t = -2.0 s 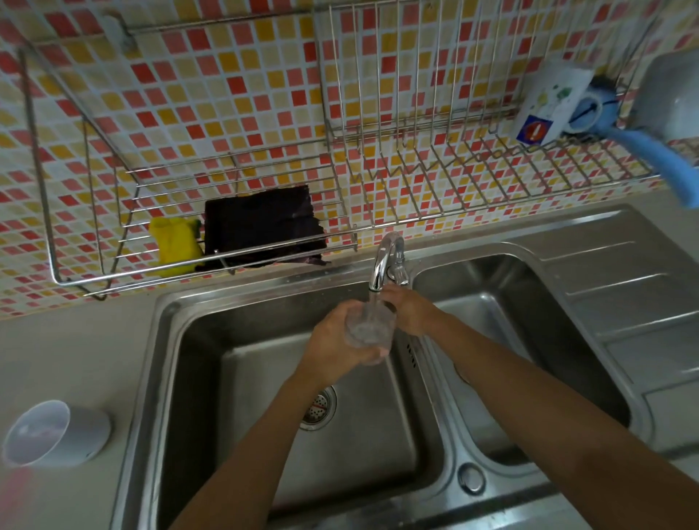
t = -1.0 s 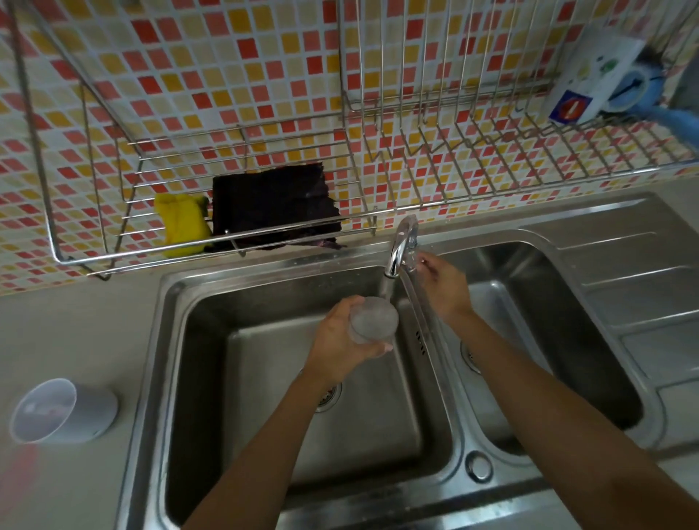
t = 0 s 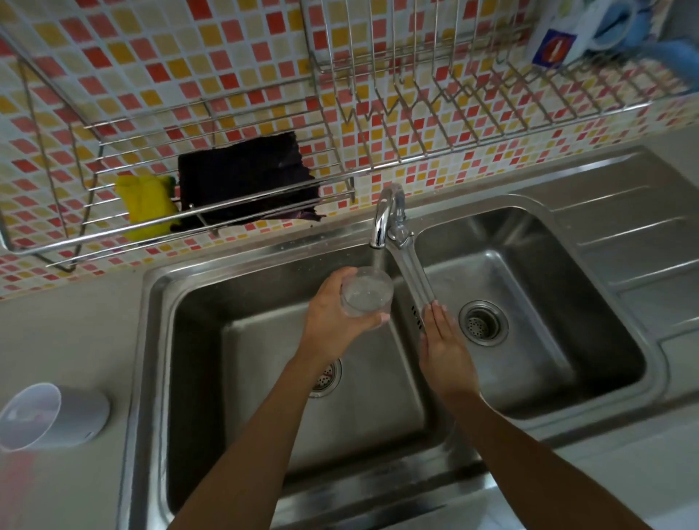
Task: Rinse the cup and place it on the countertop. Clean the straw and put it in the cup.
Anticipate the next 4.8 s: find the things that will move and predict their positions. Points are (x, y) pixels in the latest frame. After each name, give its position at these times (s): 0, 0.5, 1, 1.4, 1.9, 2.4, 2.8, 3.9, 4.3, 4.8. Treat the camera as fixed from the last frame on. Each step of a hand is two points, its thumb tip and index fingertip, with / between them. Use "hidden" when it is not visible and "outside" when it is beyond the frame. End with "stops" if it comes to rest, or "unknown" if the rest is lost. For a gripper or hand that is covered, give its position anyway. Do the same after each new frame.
clear plastic cup: (367, 294) (332, 347) (305, 354) (256, 331) (284, 337) (245, 372) (138, 435) outside stops
white cup-shaped cover: (52, 416) (52, 416) (52, 416) (52, 416) (52, 416) (52, 416) (52, 416) (33, 424) (45, 416) (36, 420)
short white straw: (25, 415) (25, 415) (25, 415) (25, 415) (25, 415) (25, 415) (25, 415) (25, 415) (30, 418) outside
left hand: (389, 319)/(359, 272) (335, 366)/(322, 319) (301, 370)/(303, 328) (279, 358)/(297, 314) (274, 361)/(289, 317) (274, 388)/(246, 338) (177, 444)/(121, 408) outside (2, 430)/(9, 411) outside
right hand: (427, 335)/(430, 311) (426, 335)/(432, 309) (423, 335)/(431, 310) (424, 334)/(430, 308) (426, 335)/(432, 312) (426, 337)/(431, 311) (297, 378)/(304, 345) outside/(25, 390) (6, 456)/(29, 389) (0, 389)/outside

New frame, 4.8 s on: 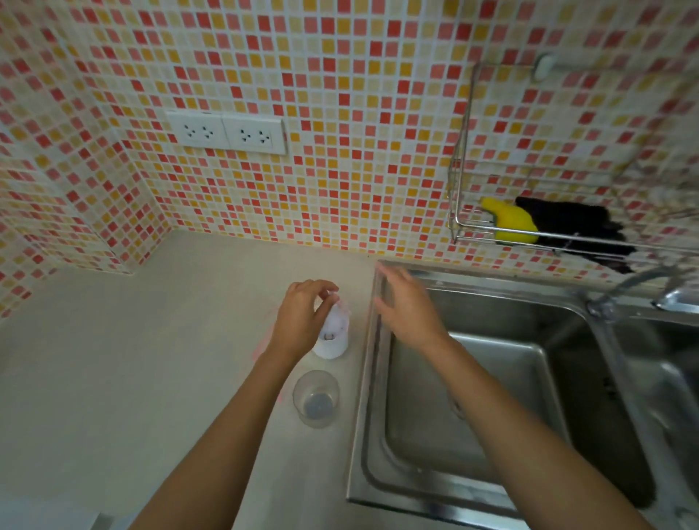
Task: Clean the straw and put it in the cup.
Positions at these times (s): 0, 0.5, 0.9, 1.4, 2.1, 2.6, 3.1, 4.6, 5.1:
short white straw: (339, 305) (447, 280) (471, 280) (526, 296) (530, 310) (538, 314) (534, 307) (550, 320) (566, 312)
yellow and green sponge: (511, 221) (496, 210) (508, 201) (558, 299) (554, 328) (553, 312) (556, 303) (552, 313) (573, 329)
left hand: (332, 294)/(335, 288) (429, 278)/(430, 271) (457, 286)/(458, 281) (520, 298)/(519, 294) (536, 310)/(533, 307) (535, 316)/(539, 314) (533, 312)/(530, 305) (556, 321)/(551, 317) (560, 313)/(567, 318)
right hand: (374, 297)/(379, 260) (486, 208)/(497, 200) (520, 186)/(516, 185) (556, 296)/(554, 271) (558, 329)/(556, 300) (550, 328)/(550, 296) (559, 315)/(553, 291) (561, 331)/(559, 310) (577, 338)/(578, 310)

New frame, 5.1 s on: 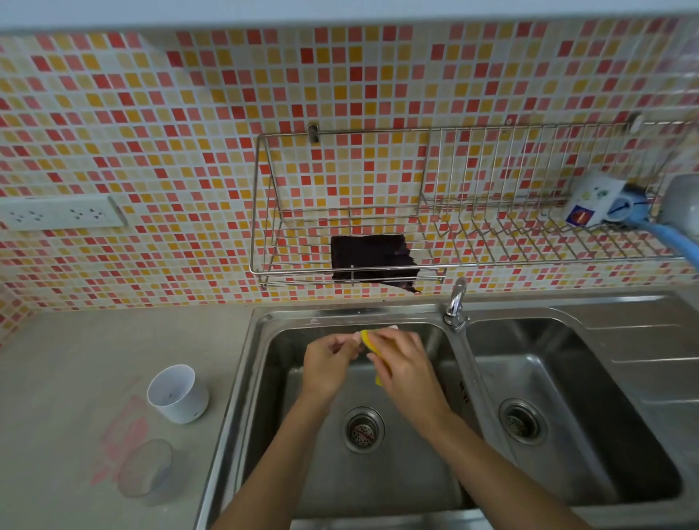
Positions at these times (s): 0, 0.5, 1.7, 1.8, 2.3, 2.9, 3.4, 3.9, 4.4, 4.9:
short white straw: (371, 334) (403, 358) (448, 347) (439, 345) (375, 376) (364, 386) (331, 380) (282, 390) (218, 334) (154, 374)
yellow and green sponge: (370, 350) (446, 362) (463, 374) (454, 373) (443, 372) (463, 329) (447, 349) (382, 356) (293, 235) (296, 247)
left hand: (357, 337)/(363, 341) (393, 356)/(392, 353) (440, 337)/(442, 327) (427, 337)/(428, 326) (363, 367)/(358, 359) (353, 378)/(349, 370) (319, 380)/(317, 375) (275, 388)/(275, 384) (205, 326)/(203, 323) (150, 359)/(150, 356)
right hand: (373, 357)/(367, 332) (444, 364)/(446, 342) (460, 360)/(451, 353) (443, 354)/(440, 351) (433, 347)/(426, 353) (458, 315)/(454, 309) (442, 347)/(435, 347) (376, 359)/(380, 355) (285, 223)/(296, 220) (272, 241)/(288, 236)

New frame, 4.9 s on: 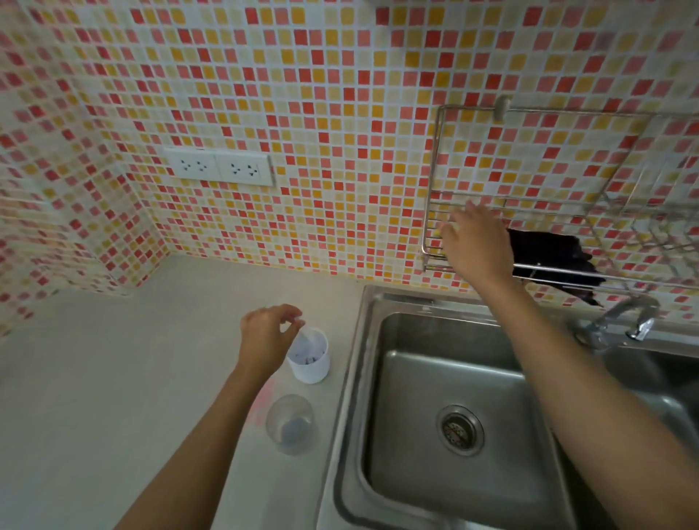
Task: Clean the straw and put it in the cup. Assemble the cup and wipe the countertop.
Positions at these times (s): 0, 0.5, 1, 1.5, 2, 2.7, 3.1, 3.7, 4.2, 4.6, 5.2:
white cup-shaped cover: (309, 355) (309, 355) (307, 354) (330, 386) (294, 391) (294, 400) (294, 401) (293, 403) (299, 403) stops
short white straw: (303, 334) (301, 351) (304, 351) hidden hidden hidden hidden hidden hidden hidden hidden
black cloth: (553, 260) (553, 260) (553, 260) (553, 260) (553, 260) (553, 260) (553, 260) (553, 260) (553, 260) (553, 260) (536, 265)
left hand: (301, 319)/(299, 316) (298, 341)/(299, 339) (266, 361)/(278, 338) (303, 442)/(280, 400) (309, 430)/(292, 395) (316, 422)/(294, 384) (310, 428)/(287, 391) (312, 434)/(289, 391) (330, 397)/(306, 353) (518, 272)/(487, 227) (491, 289)/(473, 237)
right hand: (444, 222)/(451, 220) (332, 388)/(338, 336) (291, 378)/(312, 335) (335, 416)/(324, 363) (286, 417)/(287, 352) (290, 386)/(285, 363) (283, 391)/(294, 367) (281, 390)/(293, 362) (427, 344)/(425, 317) (519, 236)/(538, 204) (527, 244)/(513, 231)

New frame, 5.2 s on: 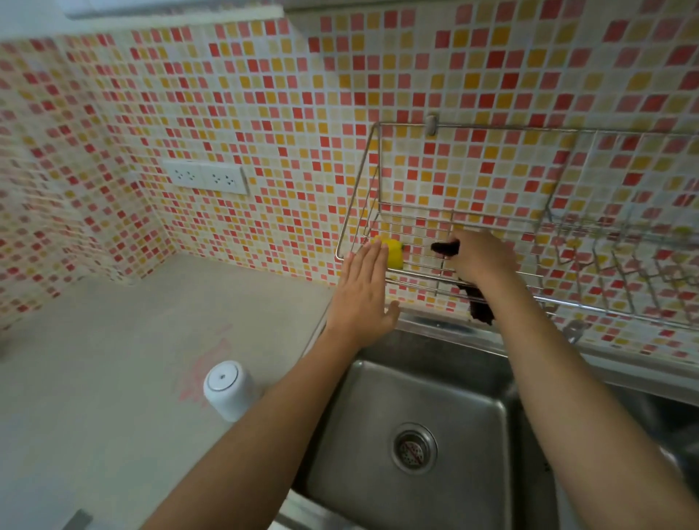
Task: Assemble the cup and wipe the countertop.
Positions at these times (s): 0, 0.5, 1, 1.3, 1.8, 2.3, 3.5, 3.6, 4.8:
white cup-shaped cover: (230, 390) (230, 390) (230, 390) (227, 384) (162, 341) (121, 330) (101, 317) (106, 319) (133, 313)
black cloth: (467, 279) (476, 239) (328, 355) (277, 378) (264, 351) (198, 386) (152, 408) (196, 359) (191, 385)
left hand: (400, 297)/(385, 245) (396, 307)/(385, 248) (240, 378)/(220, 332) (242, 410)/(223, 363) (186, 358)/(152, 325) (144, 338)/(112, 319) (120, 326)/(92, 305) (125, 329)/(96, 308) (150, 323)/(126, 302)
right hand: (457, 256)/(448, 243) (489, 212)/(489, 194) (326, 330)/(321, 320) (270, 365)/(271, 356) (231, 344)/(252, 324) (167, 395)/(177, 372) (126, 417)/(125, 399) (169, 368)/(172, 353) (158, 398)/(166, 372)

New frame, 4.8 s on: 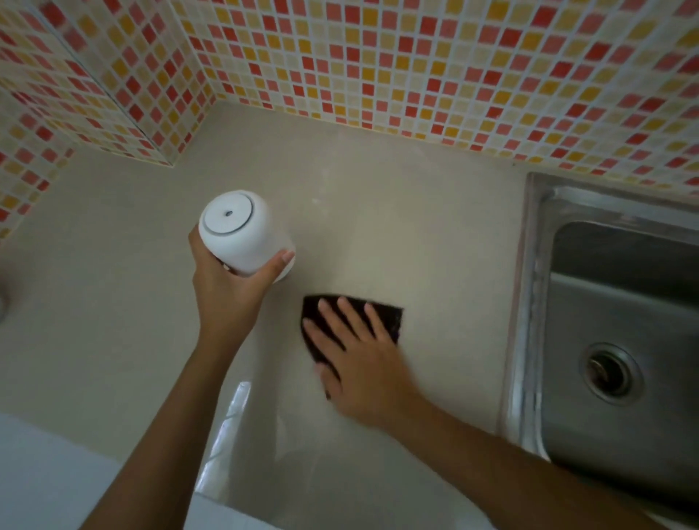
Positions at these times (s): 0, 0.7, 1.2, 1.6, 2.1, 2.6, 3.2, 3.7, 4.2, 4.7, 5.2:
white cup-shaped cover: (242, 234) (258, 258) (339, 252) (364, 264) (363, 277) stops
black cloth: (349, 332) (440, 237) (413, 393) (493, 217) (463, 377) (461, 400) (697, 370) outside outside outside outside
left hand: (288, 253)/(219, 211) (301, 279)/(233, 236) (378, 279)/(314, 225) (399, 296)/(343, 239) (364, 350)/(316, 312) (449, 337)/(446, 320) (695, 320)/(678, 312) unknown
right hand: (323, 363)/(313, 321) (406, 247)/(409, 219) (404, 422)/(381, 386) (464, 220)/(466, 196) (428, 394)/(427, 350) (501, 381)/(502, 361) outside unknown

